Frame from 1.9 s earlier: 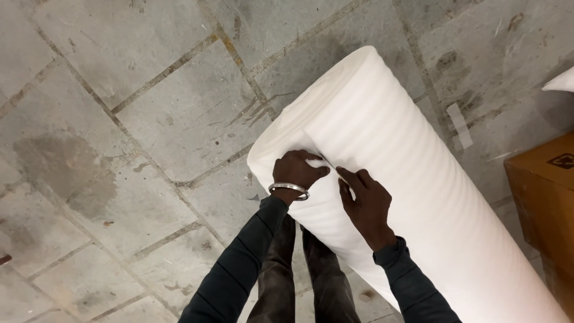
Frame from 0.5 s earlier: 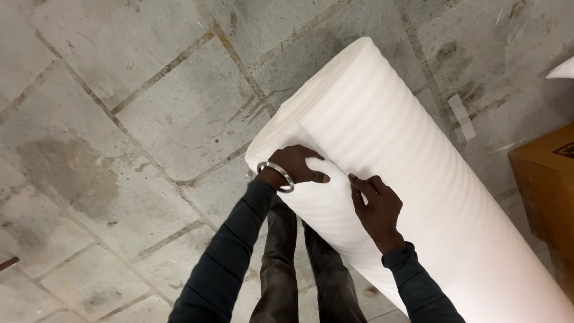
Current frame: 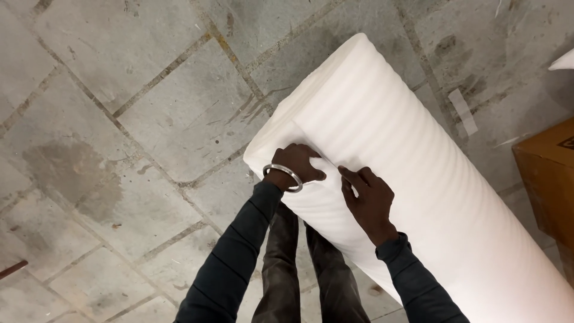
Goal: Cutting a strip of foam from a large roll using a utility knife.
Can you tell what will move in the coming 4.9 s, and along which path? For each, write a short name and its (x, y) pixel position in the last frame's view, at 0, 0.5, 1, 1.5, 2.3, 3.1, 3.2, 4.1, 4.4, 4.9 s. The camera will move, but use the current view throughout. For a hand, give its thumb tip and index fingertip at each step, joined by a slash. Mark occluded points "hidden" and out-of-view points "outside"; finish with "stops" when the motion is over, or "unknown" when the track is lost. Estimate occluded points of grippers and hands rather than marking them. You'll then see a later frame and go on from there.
small utility knife blade: (337, 167) (344, 175) (355, 184) (340, 169) (339, 169) (353, 178) (353, 177) (341, 172) (350, 179) (365, 197)
left hand: (325, 181)/(316, 160) (322, 173)/(316, 163) (318, 179)/(320, 164) (320, 180)/(320, 162) (329, 184)/(323, 167) (333, 189)/(321, 170) (336, 186)/(322, 169) (334, 177)/(326, 169) (334, 177)/(325, 170) (332, 187)/(326, 172)
right hand: (344, 179)/(340, 167) (350, 184)/(347, 173) (359, 192)/(356, 182) (347, 181)/(343, 168) (345, 178)/(342, 168) (358, 185)/(358, 175) (359, 185)/(358, 176) (347, 181)/(345, 172) (356, 192)/(353, 182) (369, 204)/(372, 198)

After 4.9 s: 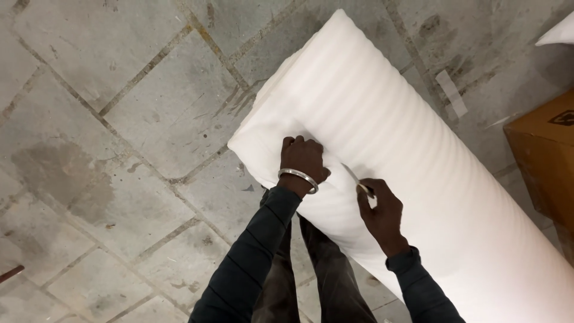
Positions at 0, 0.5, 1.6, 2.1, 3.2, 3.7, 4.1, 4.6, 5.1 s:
small utility knife blade: (356, 180) (341, 166) (365, 172) (353, 165) (398, 182) (398, 181) (433, 230) (434, 228) (463, 272)
large white foam roll: (401, 186) (401, 186) (408, 195) (407, 194) (415, 204) (411, 204) (405, 221) stops
left hand: (323, 173)/(317, 159) (327, 168)/(319, 159) (341, 167)/(328, 155) (338, 163)/(328, 154) (365, 192)/(383, 148) (364, 193)/(383, 148) (356, 194)/(377, 149) (399, 245)/(437, 200) (402, 251)/(442, 205)
right hand: (360, 187)/(363, 180) (344, 174)/(343, 166) (371, 180)/(369, 171) (358, 174)/(358, 166) (401, 191)/(402, 182) (403, 192)/(403, 184) (437, 239)/(436, 229) (439, 240)/(439, 230) (468, 286)/(468, 275)

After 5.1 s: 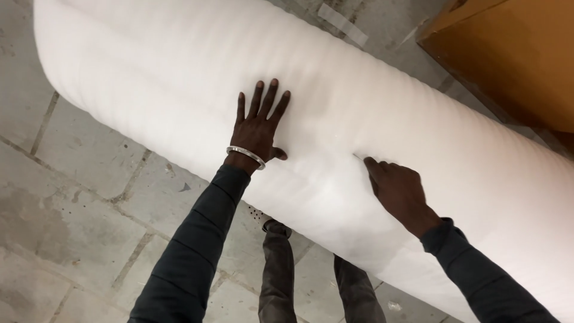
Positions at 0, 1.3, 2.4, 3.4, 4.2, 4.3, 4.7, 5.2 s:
small utility knife blade: (361, 159) (335, 152) (381, 180) (446, 218) (510, 209) (504, 204) (526, 211) (547, 234)
left hand: (290, 164)/(292, 93) (322, 187)/(313, 120) (355, 210)/(364, 143) (426, 253)/(448, 195) (465, 237)/(495, 178) (475, 240)/(505, 183) (478, 238)/(506, 179) (507, 260)/(528, 199)
right hand: (371, 172)/(367, 160) (347, 171)/(344, 161) (397, 199)/(389, 183) (464, 234)/(456, 219) (520, 222)/(514, 212) (517, 217)/(510, 206) (541, 225)/(535, 215) (564, 250)/(557, 238)

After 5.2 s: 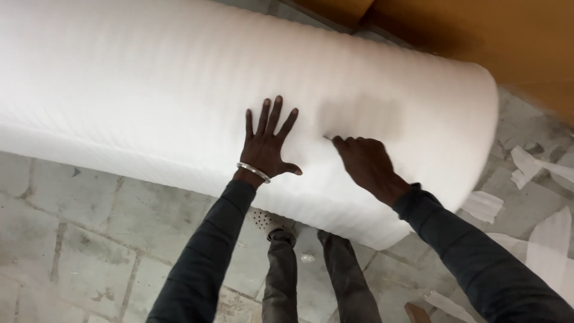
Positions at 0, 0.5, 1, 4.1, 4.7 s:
small utility knife blade: (330, 139) (393, 161) (416, 172) (155, 103) outside
large white foam roll: (202, 100) (202, 100) (202, 100) outside outside
right hand: (347, 152)/(340, 141) (401, 174)/(396, 161) (432, 188)/(425, 173) (148, 151)/(148, 120) outside

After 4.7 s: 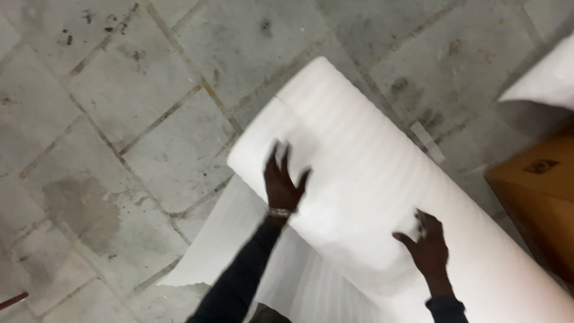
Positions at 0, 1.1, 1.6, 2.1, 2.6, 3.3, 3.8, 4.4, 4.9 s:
small utility knife blade: (420, 223) (424, 238) (421, 237) (419, 241) (417, 241) (413, 240) (409, 240) (352, 186) (328, 171)
large white foam roll: (395, 211) (380, 199) stops
thin white foam sheet: (260, 260) (260, 260) (275, 234) (284, 239) (277, 241) (272, 245) (285, 250) stops
left hand: (315, 173)/(297, 148) (282, 166)/(286, 139) (284, 199)/(293, 177) (309, 174)/(300, 170) (304, 169)/(283, 127) (311, 168)/(309, 150) (319, 175)/(313, 167) (314, 176)/(315, 165) (315, 177)/(318, 162)
right hand: (393, 234)/(418, 211) (396, 249)/(426, 232) (396, 248)/(425, 232) (392, 250)/(420, 233) (391, 252)/(418, 233) (387, 251)/(415, 234) (384, 249)/(410, 231) (357, 200)/(353, 182) (333, 179)/(332, 171)

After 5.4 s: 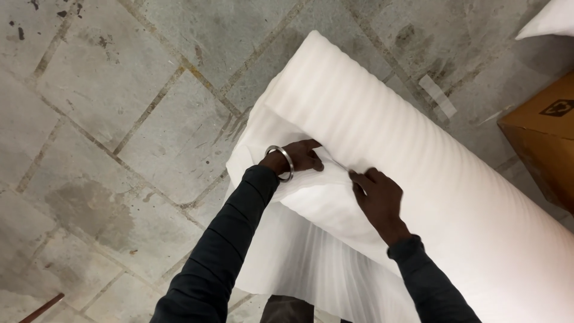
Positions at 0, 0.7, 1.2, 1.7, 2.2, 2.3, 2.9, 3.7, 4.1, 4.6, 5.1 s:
small utility knife blade: (346, 170) (348, 169) (379, 192) (360, 179) (363, 181) (364, 184) (364, 184) (376, 189) (380, 187) (365, 181) (368, 181)
left hand: (322, 169)/(322, 146) (330, 178)/(330, 160) (334, 186)/(338, 162) (338, 187)/(338, 168) (338, 189)/(335, 166) (337, 190)/(336, 168) (337, 193)/(333, 172) (337, 193)/(338, 170) (352, 189)/(349, 171) (343, 185)/(336, 167) (339, 189)/(333, 166)
right hand: (355, 181)/(351, 173) (358, 179)/(354, 172) (386, 201)/(383, 195) (371, 188)/(367, 180) (371, 192)/(366, 184) (373, 193)/(367, 186) (373, 194)/(369, 187) (385, 197)/(382, 193) (389, 196)/(387, 189) (375, 190)/(371, 184) (377, 192)/(372, 185)

